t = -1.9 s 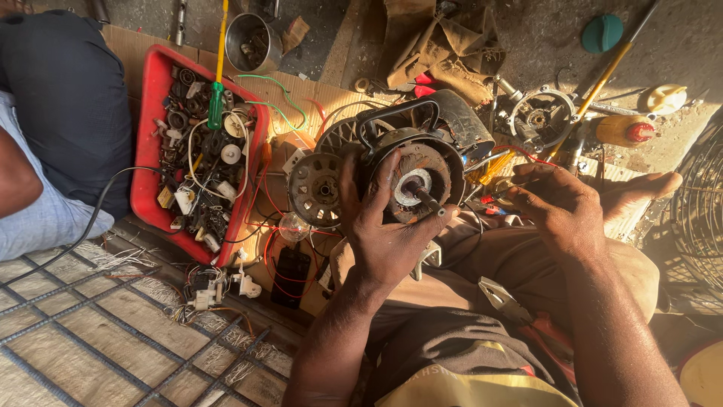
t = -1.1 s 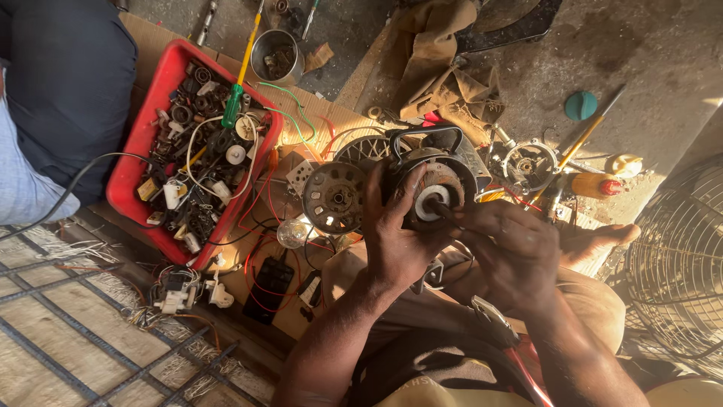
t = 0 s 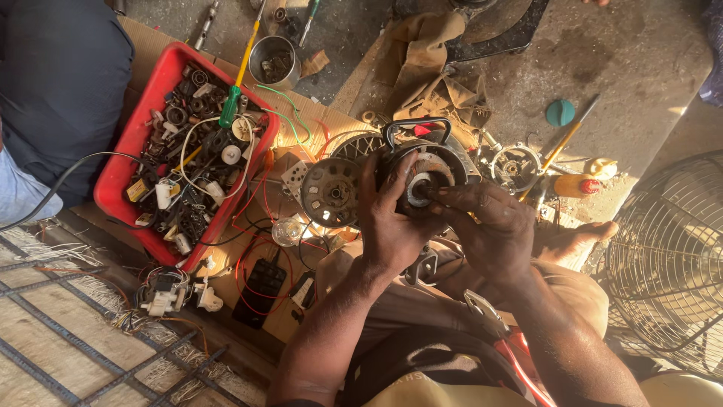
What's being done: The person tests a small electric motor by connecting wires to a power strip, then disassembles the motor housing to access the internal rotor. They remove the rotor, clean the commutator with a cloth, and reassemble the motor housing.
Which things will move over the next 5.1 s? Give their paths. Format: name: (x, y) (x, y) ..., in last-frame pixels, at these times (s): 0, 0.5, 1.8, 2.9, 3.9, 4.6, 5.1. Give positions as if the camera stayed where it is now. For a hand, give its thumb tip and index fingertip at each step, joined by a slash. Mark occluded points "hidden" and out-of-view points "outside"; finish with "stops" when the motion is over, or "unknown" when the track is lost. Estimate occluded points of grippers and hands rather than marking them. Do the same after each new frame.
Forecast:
metal rotor with shaft: (421, 189) (419, 188) (554, 176) (530, 173) (530, 180) (454, 192) (426, 192)
right hand: (439, 209)/(442, 198) (435, 207)/(436, 196) (624, 181)/(617, 175) (583, 175)/(575, 175) (598, 185)/(591, 179) (498, 205)/(503, 196) (453, 204)/(459, 192)

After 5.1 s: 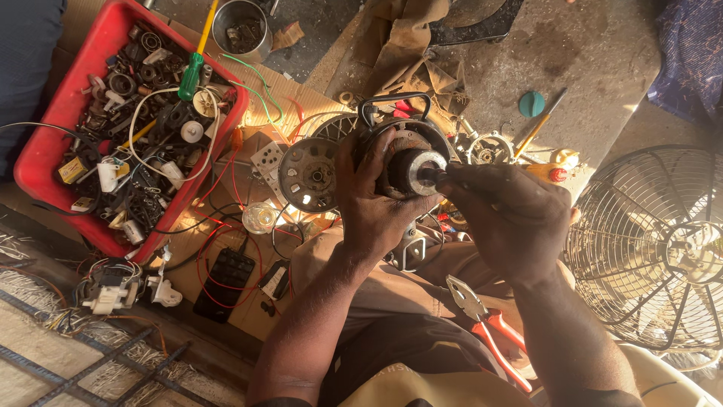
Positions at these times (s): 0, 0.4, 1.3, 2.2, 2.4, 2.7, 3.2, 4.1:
metal rotor with shaft: (420, 172) (410, 170) (406, 167) (417, 172) (421, 170) (425, 167) (420, 166) (412, 179)
left hand: (437, 196)/(394, 130) (427, 192)/(391, 128) (432, 182)/(390, 125) (452, 192)/(410, 127) (452, 190)/(411, 127) (455, 190)/(409, 125) (450, 194)/(405, 130) (440, 213)/(404, 146)
right hand: (448, 185)/(455, 172) (431, 187)/(434, 173) (416, 195)/(424, 155) (439, 173)/(430, 172) (437, 182)/(448, 156) (445, 169)/(466, 189) (438, 172)/(457, 188) (468, 201)/(468, 183)

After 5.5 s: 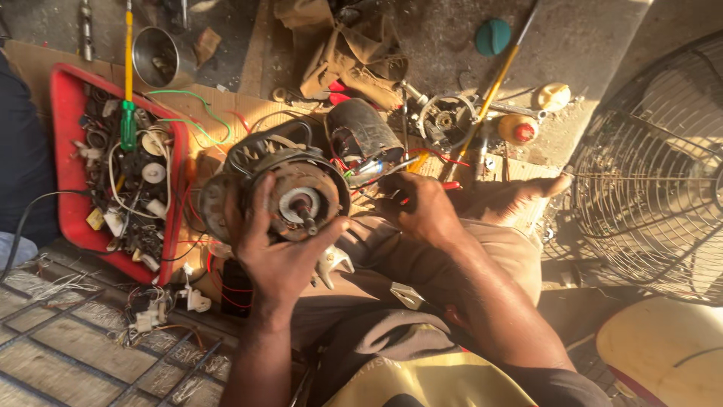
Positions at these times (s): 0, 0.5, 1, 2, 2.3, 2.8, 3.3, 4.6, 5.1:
black motor housing with handle: (294, 194) (291, 187) (291, 186) (289, 192) (291, 190) (291, 190) (287, 189) (292, 171) (290, 172)
metal rotor with shaft: (300, 206) (299, 200) (299, 200) (295, 206) (298, 204) (296, 203) (293, 202) (301, 185) (300, 184)
left hand: (340, 223)/(271, 177) (341, 214)/(269, 170) (350, 211)/(265, 166) (345, 222)/(262, 174) (348, 224)/(267, 174) (348, 221)/(264, 172) (351, 217)/(253, 172) (349, 204)/(265, 150) (350, 205)/(264, 152)
right hand: (392, 207)/(383, 182) (426, 196)/(427, 163) (427, 170)/(431, 158) (476, 158)/(473, 142) (476, 159)/(472, 149) (484, 169)/(488, 159) (512, 197)/(517, 192) (357, 206)/(359, 219) (325, 197)/(319, 190)

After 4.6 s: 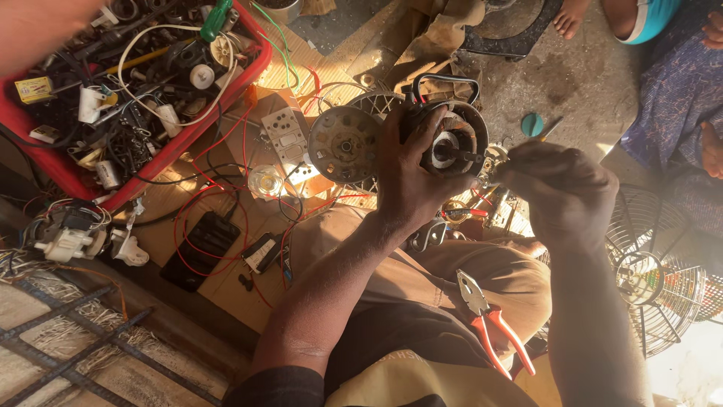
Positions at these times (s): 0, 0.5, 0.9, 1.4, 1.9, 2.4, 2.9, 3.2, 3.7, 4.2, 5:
right hand: (511, 180)/(528, 186) (491, 163)/(491, 155) (481, 162)/(483, 143) (481, 165)/(485, 150) (470, 159)/(470, 143) (465, 161)/(463, 146) (464, 159)/(456, 143) (462, 158)/(453, 138) (484, 170)/(496, 133) (480, 160)/(480, 140) (439, 213)/(457, 191)

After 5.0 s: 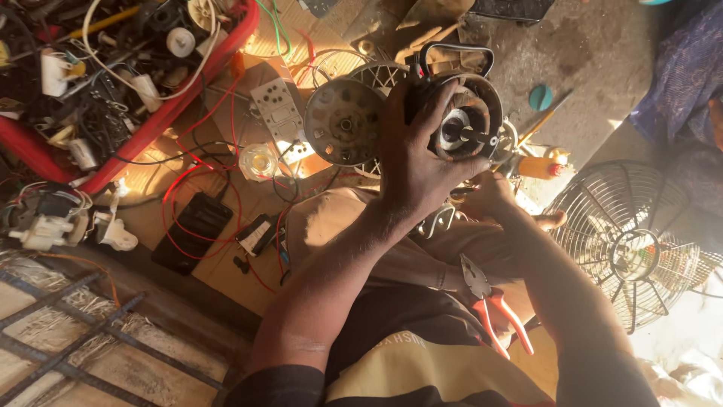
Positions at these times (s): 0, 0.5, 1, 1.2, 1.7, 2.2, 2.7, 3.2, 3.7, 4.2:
black motor housing with handle: (459, 113) (463, 107) (468, 98) (470, 94) (467, 101) (464, 108) (478, 112) stops
metal rotor with shaft: (456, 130) (465, 125) (469, 115) (471, 111) (471, 119) (470, 128) (488, 133) (489, 137) (487, 137) (480, 133)
cutters with red and black handles: hidden hidden (489, 121) (235, 4) hidden hidden hidden hidden hidden hidden
left hand: (484, 160)/(460, 80) (493, 156)/(465, 73) (496, 146)/(464, 59) (496, 144)/(466, 57) (494, 159)/(467, 82) (499, 158)/(467, 75) (503, 157)/(485, 83) (503, 159)/(487, 87) (508, 158)/(487, 83) (497, 156)/(480, 81)
right hand: (440, 191)/(460, 168) (503, 202)/(511, 204) (512, 79)/(517, 53) outside (265, 45)/(253, 3) (507, 131)/(527, 138) (511, 141)/(519, 146) (516, 146)/(522, 144) (530, 145)/(533, 114) (329, 156)/(320, 92)

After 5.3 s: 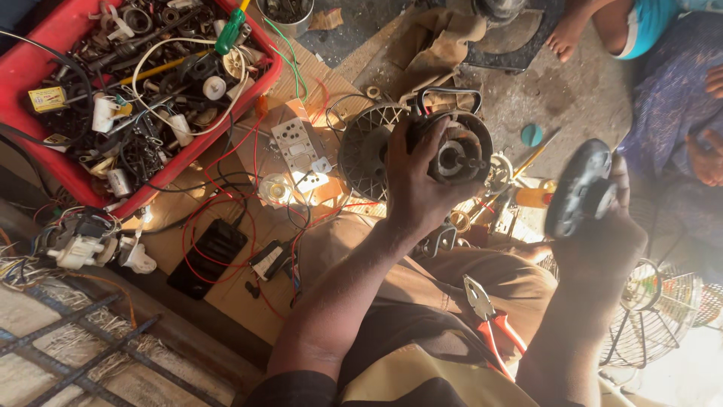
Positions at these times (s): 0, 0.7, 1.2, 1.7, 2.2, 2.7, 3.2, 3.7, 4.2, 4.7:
black motor housing with handle: (452, 147) (445, 146) (439, 144) (437, 139) (438, 138) (438, 141) stops
round perforated motor end cover: (581, 189) (581, 168) (480, 148) (460, 148) (455, 149) (455, 150) (466, 147) (474, 144) stops
left hand: (481, 188)/(444, 116) (470, 206)/(430, 111) (478, 193)/(430, 110) (473, 194)/(432, 113) (470, 196)/(418, 106) (468, 190)/(417, 108) (475, 204)/(421, 111) (485, 198)/(428, 113) (452, 182)/(428, 104) (452, 135)/(442, 127)
right hand: (663, 182)/(652, 159) (612, 172)/(576, 140) (490, 173)/(512, 132) (449, 169)/(484, 132) (445, 170)/(478, 130) (449, 171)/(477, 130) (463, 173)/(486, 130) (462, 191)/(488, 110) (448, 187)/(473, 103) (453, 197)/(467, 103)

